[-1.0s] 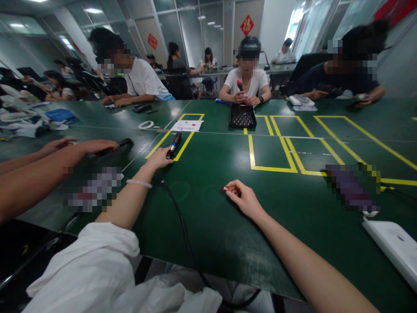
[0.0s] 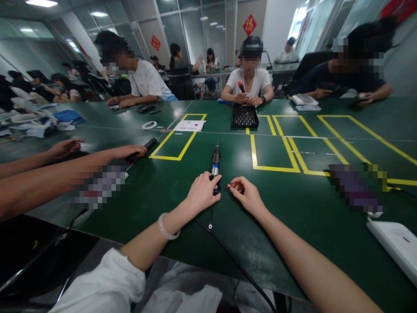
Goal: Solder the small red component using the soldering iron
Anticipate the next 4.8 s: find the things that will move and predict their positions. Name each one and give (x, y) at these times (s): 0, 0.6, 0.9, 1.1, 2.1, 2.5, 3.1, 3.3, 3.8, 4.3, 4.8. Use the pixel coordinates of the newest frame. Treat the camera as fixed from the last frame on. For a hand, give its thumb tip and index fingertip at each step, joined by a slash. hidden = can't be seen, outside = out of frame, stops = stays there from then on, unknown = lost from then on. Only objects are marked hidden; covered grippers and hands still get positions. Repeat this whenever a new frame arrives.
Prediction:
black and blue corded soldering iron: (215, 170) (224, 173) (222, 171) (220, 169) (174, 144) stops
left hand: (219, 193)/(221, 176) (228, 199)/(229, 182) (225, 191)/(226, 177) (222, 186)/(223, 174) (178, 155)/(175, 148) (176, 150)/(172, 150) (227, 187)/(232, 177) (228, 190)/(233, 178) (229, 189)/(234, 183) (228, 189)/(230, 186) (203, 161)/(205, 158)
right hand: (232, 188)/(232, 185) (231, 193)/(227, 188) (231, 195)/(225, 188) (231, 196)/(225, 186) (229, 196)/(225, 195) (229, 197)/(225, 196) (227, 196)/(224, 187) (227, 195)/(225, 192) (229, 191)/(229, 189) stops

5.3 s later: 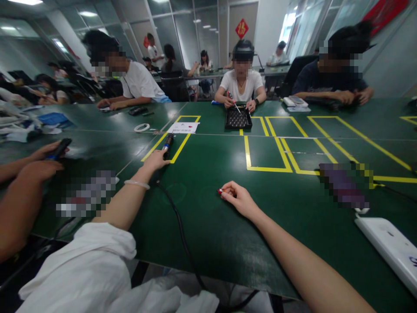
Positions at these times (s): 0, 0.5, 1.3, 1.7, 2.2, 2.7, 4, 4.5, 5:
black and blue corded soldering iron: (167, 148) (180, 155) (218, 177) (217, 177) (212, 172) (177, 153) (169, 146) (169, 149) (169, 149)
right hand: (221, 194)/(221, 192) (222, 194)/(221, 192) (224, 195)/(224, 193) (225, 195)/(221, 192) (221, 202)/(216, 193) (221, 200)/(217, 199) (221, 201)/(216, 200) (222, 200)/(218, 200) (221, 201)/(216, 194)

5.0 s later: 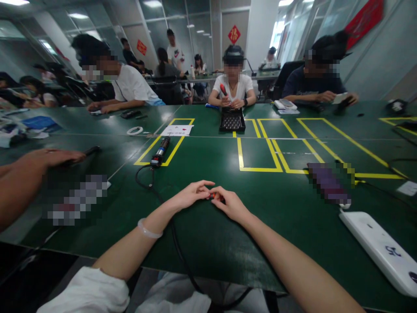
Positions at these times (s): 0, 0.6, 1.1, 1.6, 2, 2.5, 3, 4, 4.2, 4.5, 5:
black and blue corded soldering iron: (161, 151) (161, 151) (161, 151) (161, 151) (161, 151) (161, 151) (161, 151) (160, 150) (161, 152) (175, 161) (208, 177)
left hand: (212, 194)/(216, 185) (213, 196)/(218, 186) (215, 194)/(218, 184) (213, 196)/(217, 183) (212, 197)/(213, 190) (213, 195)/(215, 190) (211, 193)/(214, 191) (161, 164)/(158, 153) (164, 165)/(160, 156) (180, 176)/(174, 163) (210, 201)/(209, 183)
right hand: (213, 201)/(209, 195) (215, 195)/(214, 195) (215, 196)/(215, 193) (216, 197)/(215, 192) (215, 197)/(214, 193) (216, 192)/(213, 196) (214, 195)/(215, 189) (213, 196)/(213, 194) (213, 196)/(213, 194) (213, 197)/(213, 193) (216, 196)/(214, 194)

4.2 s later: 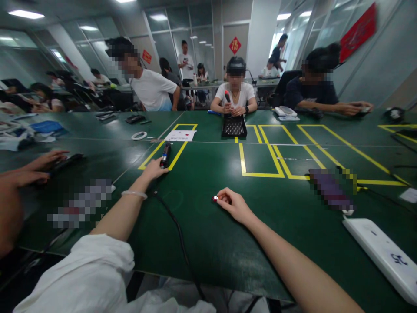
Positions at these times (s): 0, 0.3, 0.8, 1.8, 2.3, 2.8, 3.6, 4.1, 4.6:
black and blue corded soldering iron: (166, 156) (179, 166) (213, 182) (215, 183) (216, 180) (186, 166) (169, 156) stops
left hand: (169, 170)/(164, 160) (184, 180)/(179, 168) (214, 206)/(213, 188) (217, 206)/(215, 188) (215, 198)/(211, 182) (186, 180)/(181, 168) (169, 169)/(165, 164) (179, 165)/(179, 165) (218, 199)/(225, 188)
right hand: (217, 201)/(217, 199) (218, 202)/(217, 198) (220, 201)/(218, 198) (220, 202)/(215, 198) (220, 205)/(213, 197) (219, 206)/(213, 204) (218, 206)/(214, 207) (218, 206)/(214, 206) (217, 206)/(214, 201)

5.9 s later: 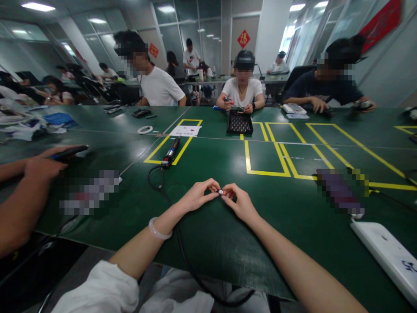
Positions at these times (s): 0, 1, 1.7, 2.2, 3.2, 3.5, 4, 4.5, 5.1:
black and blue corded soldering iron: (171, 151) (174, 154) (212, 175) (219, 179) (211, 169) (189, 157) (169, 149) stops
left hand: (220, 195)/(221, 191) (179, 169)/(174, 161) (212, 196)/(210, 179) (217, 202)/(217, 183) (210, 189)/(210, 172) (191, 171)/(188, 159) (171, 161)/(167, 154) (195, 161)/(196, 163) (223, 190)/(229, 185)

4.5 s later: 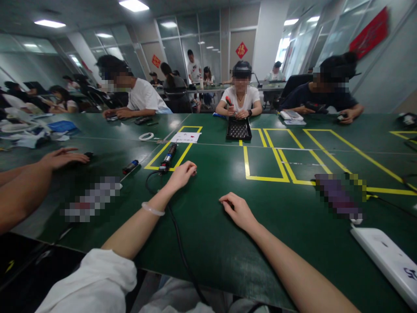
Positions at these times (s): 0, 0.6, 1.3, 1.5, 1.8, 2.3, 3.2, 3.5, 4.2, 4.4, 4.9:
black and blue corded soldering iron: (168, 157) (168, 157) (168, 157) (168, 157) (169, 156) (179, 163) (210, 184) (214, 188) (215, 187) (216, 186) (212, 181)
left hand: (195, 168)/(196, 169) (222, 197)/(228, 191) (221, 199)/(222, 198) (199, 179)/(200, 168) (175, 169)/(167, 156) unknown

